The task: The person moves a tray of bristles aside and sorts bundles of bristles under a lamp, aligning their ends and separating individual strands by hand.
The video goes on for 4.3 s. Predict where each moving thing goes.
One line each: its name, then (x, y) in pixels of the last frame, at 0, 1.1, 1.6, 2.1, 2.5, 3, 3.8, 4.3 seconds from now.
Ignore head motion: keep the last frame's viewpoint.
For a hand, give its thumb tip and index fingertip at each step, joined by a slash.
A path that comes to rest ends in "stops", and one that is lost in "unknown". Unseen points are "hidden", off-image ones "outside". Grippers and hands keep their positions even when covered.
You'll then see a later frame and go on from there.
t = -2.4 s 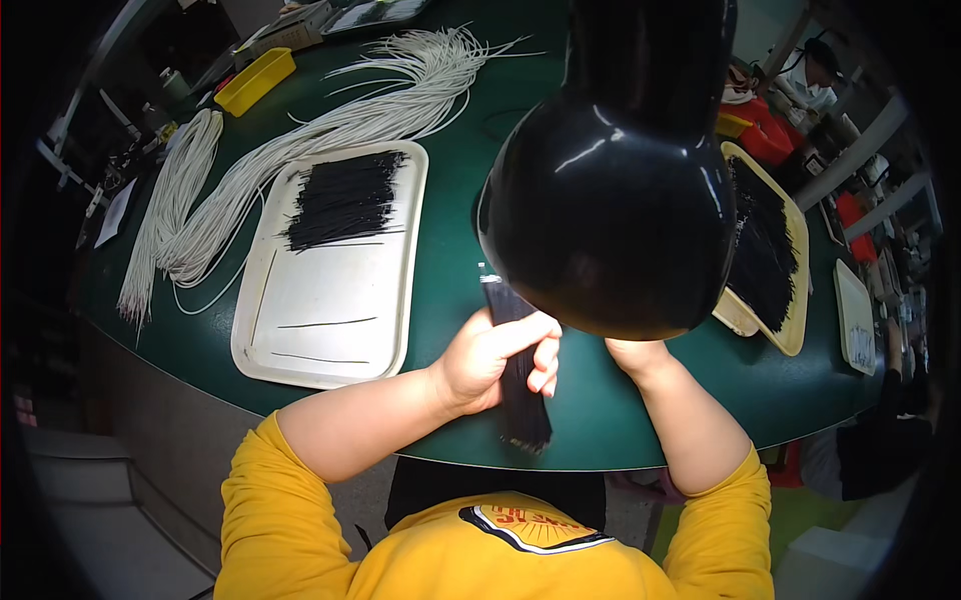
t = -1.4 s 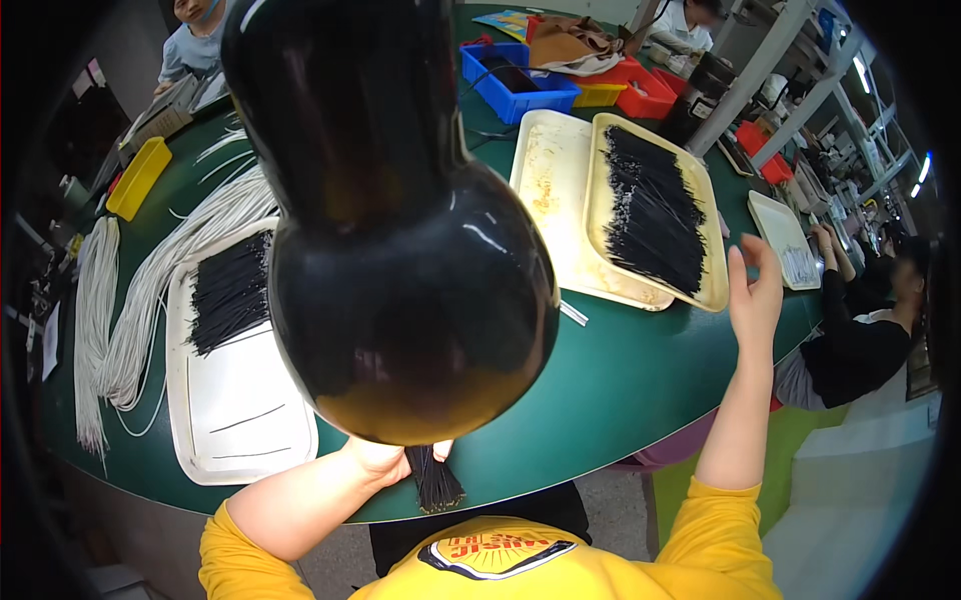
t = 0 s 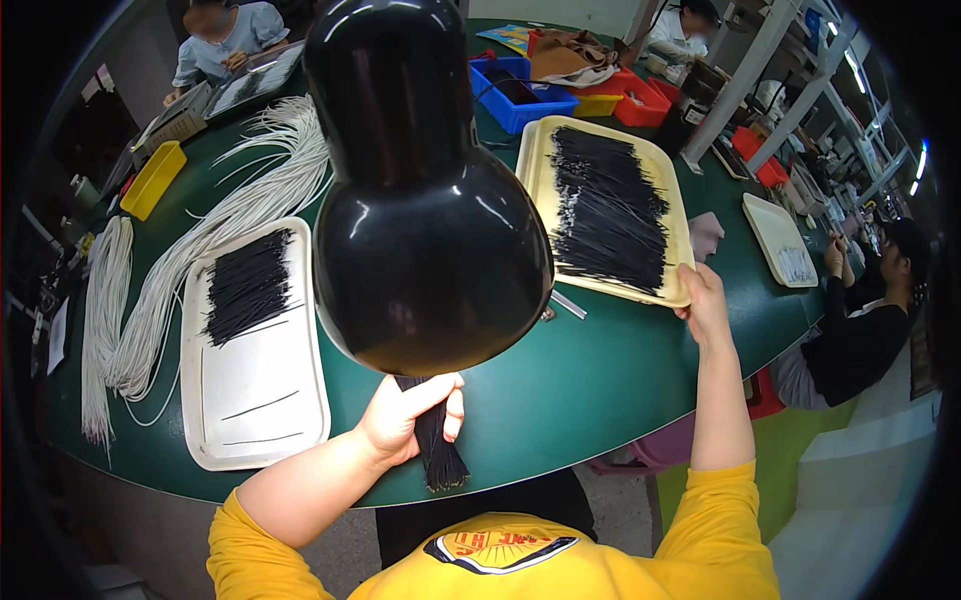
cream tray full of black bristles: (611, 210) (613, 244) (613, 244) hidden hidden hidden hidden hidden
left hand: (448, 375)/(458, 382) (441, 387)/(448, 378) (452, 385)/(459, 376) (447, 392)/(456, 384) (448, 386)/(455, 383) (454, 381)/(457, 387) (459, 391)/(462, 387) (455, 389)/(460, 381)
right hand: (684, 261)/(674, 271) (467, 377)/(445, 333) (505, 305)/(471, 294) (528, 267)/(499, 249) (573, 229)/(550, 211) (509, 376)/(494, 328) (479, 379)/(469, 320) unknown

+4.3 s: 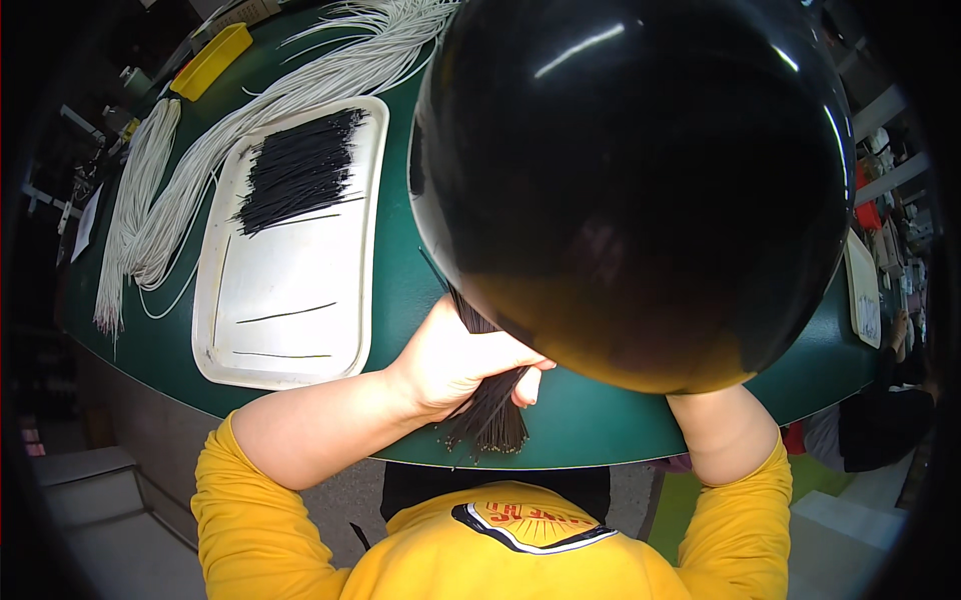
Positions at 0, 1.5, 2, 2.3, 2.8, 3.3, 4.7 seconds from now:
bundle of black bristles: (494, 375) (500, 396) (498, 393) (499, 393) (497, 393) (500, 401) (507, 403)
left hand: (546, 346)/(553, 336) (526, 365)/(547, 339) (525, 359)/(544, 332) (523, 356)/(546, 328) (519, 356)/(546, 338) (541, 363)/(549, 339) (552, 371)/(556, 355)

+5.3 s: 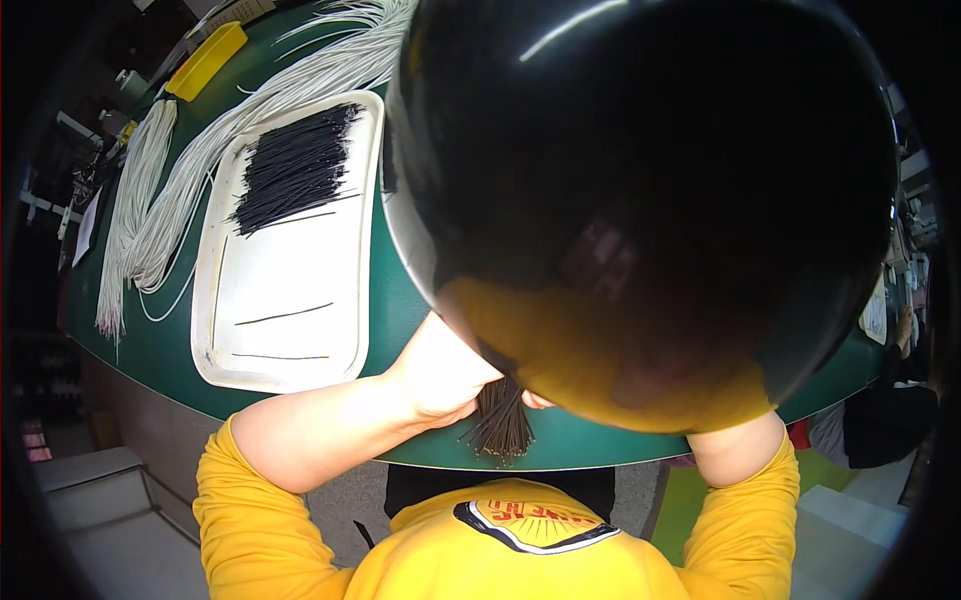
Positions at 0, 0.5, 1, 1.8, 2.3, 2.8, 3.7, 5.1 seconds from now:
bundle of black bristles: (500, 397) (509, 463) (496, 389) (497, 403) (493, 399) (502, 402) (502, 406) hidden
left hand: (544, 359)/(553, 348) (558, 457)/(578, 433) (556, 356)/(567, 355) (540, 366)/(553, 354) (540, 357)/(551, 341) (536, 361)/(548, 339) (549, 371)/(562, 353) unknown

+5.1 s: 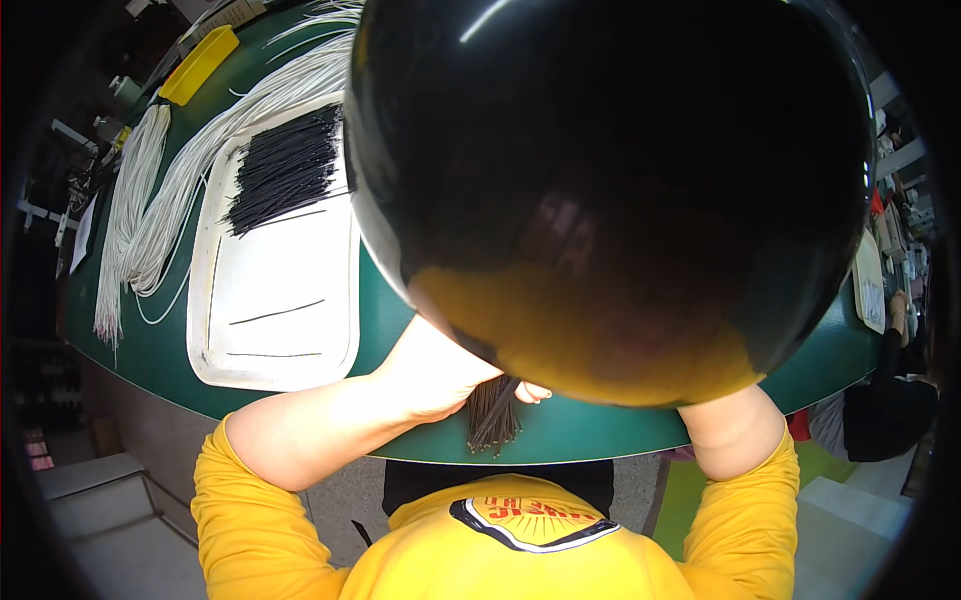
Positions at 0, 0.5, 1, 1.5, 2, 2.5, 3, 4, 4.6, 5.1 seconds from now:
right hand: (601, 340)/(600, 217) (591, 315)/(590, 208) (579, 308)/(593, 201) (643, 290)/(606, 212) (635, 303)/(595, 236) (635, 308)/(595, 253) (620, 317)/(577, 271) (618, 349)/(583, 327) (614, 332)/(580, 320) (616, 337)/(585, 334)

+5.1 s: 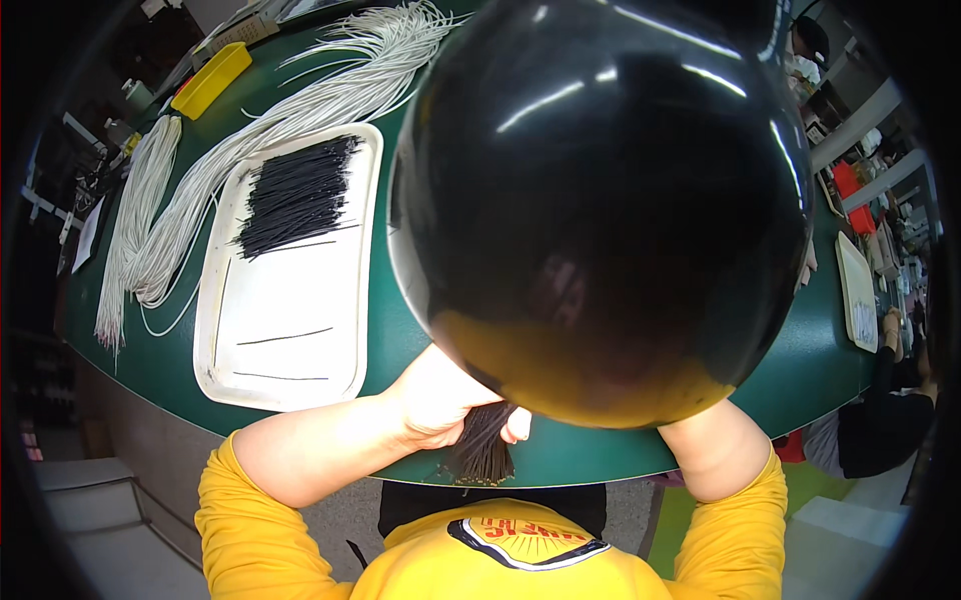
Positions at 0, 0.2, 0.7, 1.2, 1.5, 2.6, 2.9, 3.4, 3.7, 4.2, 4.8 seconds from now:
bundle of black bristles: (485, 418) (486, 421) (478, 399) (485, 392) (486, 394) (482, 377) (491, 384) (486, 381) (487, 384) (490, 387) (490, 392)
left hand: (517, 383)/(540, 359) (525, 383)/(545, 355) (526, 366)/(536, 362) (523, 363)/(535, 360) (527, 361)/(538, 361) (521, 352)/(525, 358) (538, 370)/(543, 371) (532, 360)/(541, 361) (537, 378)/(553, 382) (546, 392)/(552, 407) (532, 374)/(546, 379)
right hand: (604, 368)/(576, 366) (602, 352)/(573, 349) (602, 288)/(568, 279) (623, 244)/(588, 227) (648, 234)/(614, 214) (606, 290)/(581, 239) (590, 313)/(577, 253) (629, 283)/(613, 227) (630, 271)/(610, 220) (581, 357)/(573, 306) (606, 346)/(570, 317)

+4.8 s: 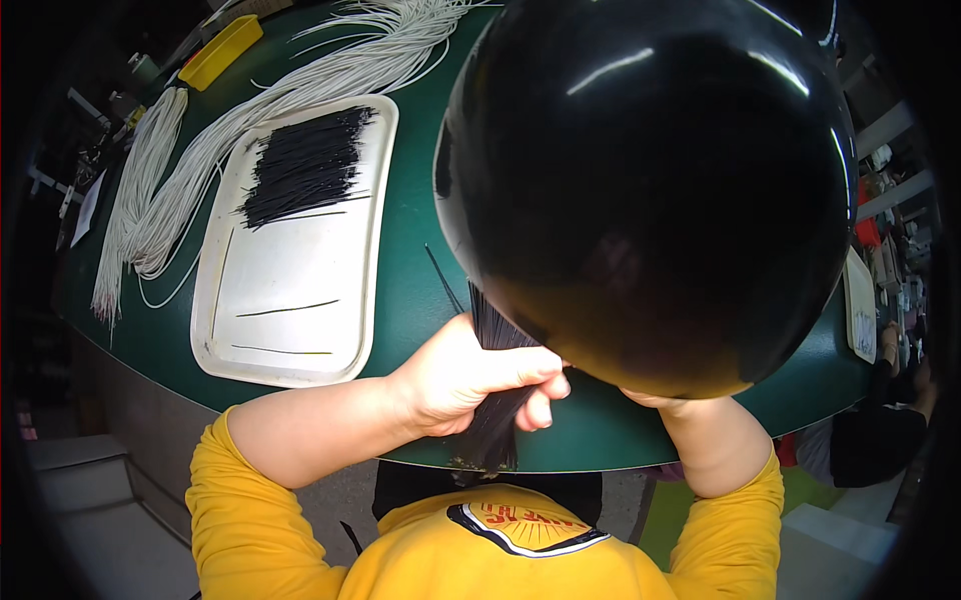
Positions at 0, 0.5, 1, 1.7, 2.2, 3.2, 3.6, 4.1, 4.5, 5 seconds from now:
left hand: (548, 355)/(561, 362) (541, 342)/(555, 338) (548, 351)/(558, 348) (539, 352)/(554, 348) (543, 353)/(554, 349) (546, 354)/(575, 351) (547, 351)/(557, 354) (555, 363)/(563, 356) (549, 357)/(558, 350) (543, 355)/(554, 354)
right hand: (620, 333)/(585, 302) (609, 324)/(575, 294) (607, 324)/(577, 297) (604, 326)/(576, 299) (603, 326)/(575, 302) (598, 326)/(574, 304) stops

